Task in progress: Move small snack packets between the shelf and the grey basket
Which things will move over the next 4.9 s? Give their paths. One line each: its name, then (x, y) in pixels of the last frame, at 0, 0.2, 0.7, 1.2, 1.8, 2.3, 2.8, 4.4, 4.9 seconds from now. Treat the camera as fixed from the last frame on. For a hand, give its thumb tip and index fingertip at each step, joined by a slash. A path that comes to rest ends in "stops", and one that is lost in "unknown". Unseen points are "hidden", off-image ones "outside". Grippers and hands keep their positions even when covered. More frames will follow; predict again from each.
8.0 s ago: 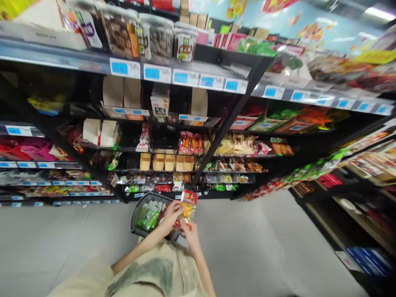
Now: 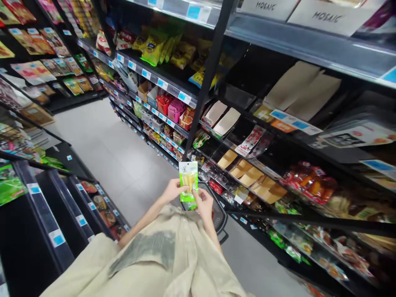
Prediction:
grey shopping basket: (213, 213) (213, 213) (213, 213) (213, 213) (213, 213) (213, 213) (205, 207) (187, 197) (187, 196)
green and white snack packet: (189, 181) (189, 183) (189, 189) (180, 185) (172, 166) (189, 189) (197, 195) hidden (196, 167)
left hand: (191, 188)/(190, 186) (191, 189)/(189, 187) (191, 196)/(189, 193) (182, 190)/(180, 188) (167, 161)/(166, 171) (188, 189)/(187, 189) (193, 191)/(195, 191) unknown
right hand: (194, 190)/(194, 190) (192, 193)/(193, 193) (188, 199)/(191, 195) (182, 192)/(182, 192) (173, 169)/(172, 170) (189, 195)/(187, 194) (188, 202)/(188, 205) (171, 197)/(172, 195) (169, 194)/(172, 193)

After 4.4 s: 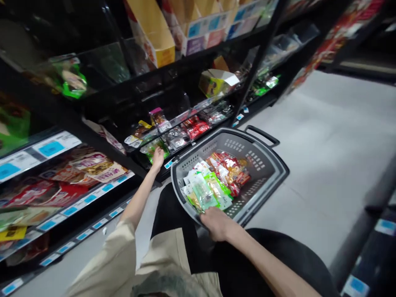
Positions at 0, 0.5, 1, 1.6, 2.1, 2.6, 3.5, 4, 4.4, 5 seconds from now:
grey shopping basket: (228, 177) (229, 177) (222, 167) stops
green and white snack packet: hidden hidden (208, 186) (214, 174) (223, 156) (232, 150) (205, 147) (210, 146) (225, 147) (186, 140)
right hand: (213, 234)/(206, 226) (203, 237)/(203, 225) (209, 178)/(215, 181) (213, 180)/(218, 183) (227, 155)/(227, 153) (233, 153)/(238, 151) (207, 172)/(203, 165) (205, 170)/(209, 157) (221, 159)/(221, 159) (211, 187)/(211, 183)

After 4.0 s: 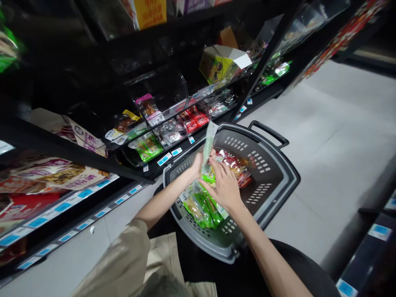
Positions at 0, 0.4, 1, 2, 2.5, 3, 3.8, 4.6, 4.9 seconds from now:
green and white snack packet: (209, 146) (228, 149) (180, 139) (146, 143) stops
left hand: (210, 146)/(211, 149) (223, 154)/(217, 150) (181, 148)/(175, 144) (155, 152)/(157, 144) (204, 171)/(209, 172) (206, 170)/(208, 171) unknown
right hand: (202, 177)/(207, 161) (223, 164)/(221, 162) (208, 193)/(208, 188) (202, 208)/(198, 203) (210, 197)/(209, 188) (211, 196)/(210, 187) (216, 168)/(216, 170) (221, 167)/(225, 163) (220, 165)/(223, 162)

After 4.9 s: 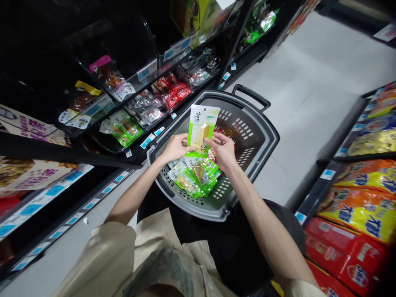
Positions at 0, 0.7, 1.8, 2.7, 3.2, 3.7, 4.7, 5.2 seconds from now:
green and white snack packet: (202, 130) (202, 122) (144, 113) (149, 126) (128, 141) (121, 128) stops
left hand: (197, 149)/(198, 140) (188, 136)/(190, 133) (153, 121)/(162, 123) (138, 135)/(139, 134) (121, 148)/(124, 151) (166, 143)/(159, 134) (168, 141)/(169, 133) (196, 147)/(202, 146)
right hand: (204, 138)/(207, 134) (198, 143)/(202, 138) (194, 151)/(194, 146) (202, 186)/(191, 171) unknown

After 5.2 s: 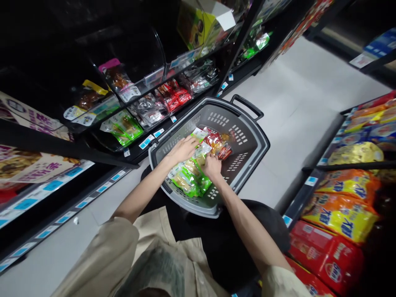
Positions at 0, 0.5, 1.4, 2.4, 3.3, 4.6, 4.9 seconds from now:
green and white snack packet: (200, 155) (204, 138) (202, 136) (152, 132) (137, 155) (122, 128) (122, 128)
green and white snack packet: hidden hidden hidden hidden hidden (193, 168) (194, 146)
left hand: (194, 149)/(200, 148) (197, 142)/(195, 135) (198, 142)/(191, 137) (163, 124)/(167, 127) (126, 152)/(128, 152) (174, 148)/(178, 148) (172, 141)/(171, 137)
right hand: (203, 164)/(206, 157) (208, 139)/(211, 141) (206, 140)/(210, 139) (197, 147)/(198, 143) (195, 181)/(191, 173) (190, 174)/(189, 172) (189, 152)/(192, 151)

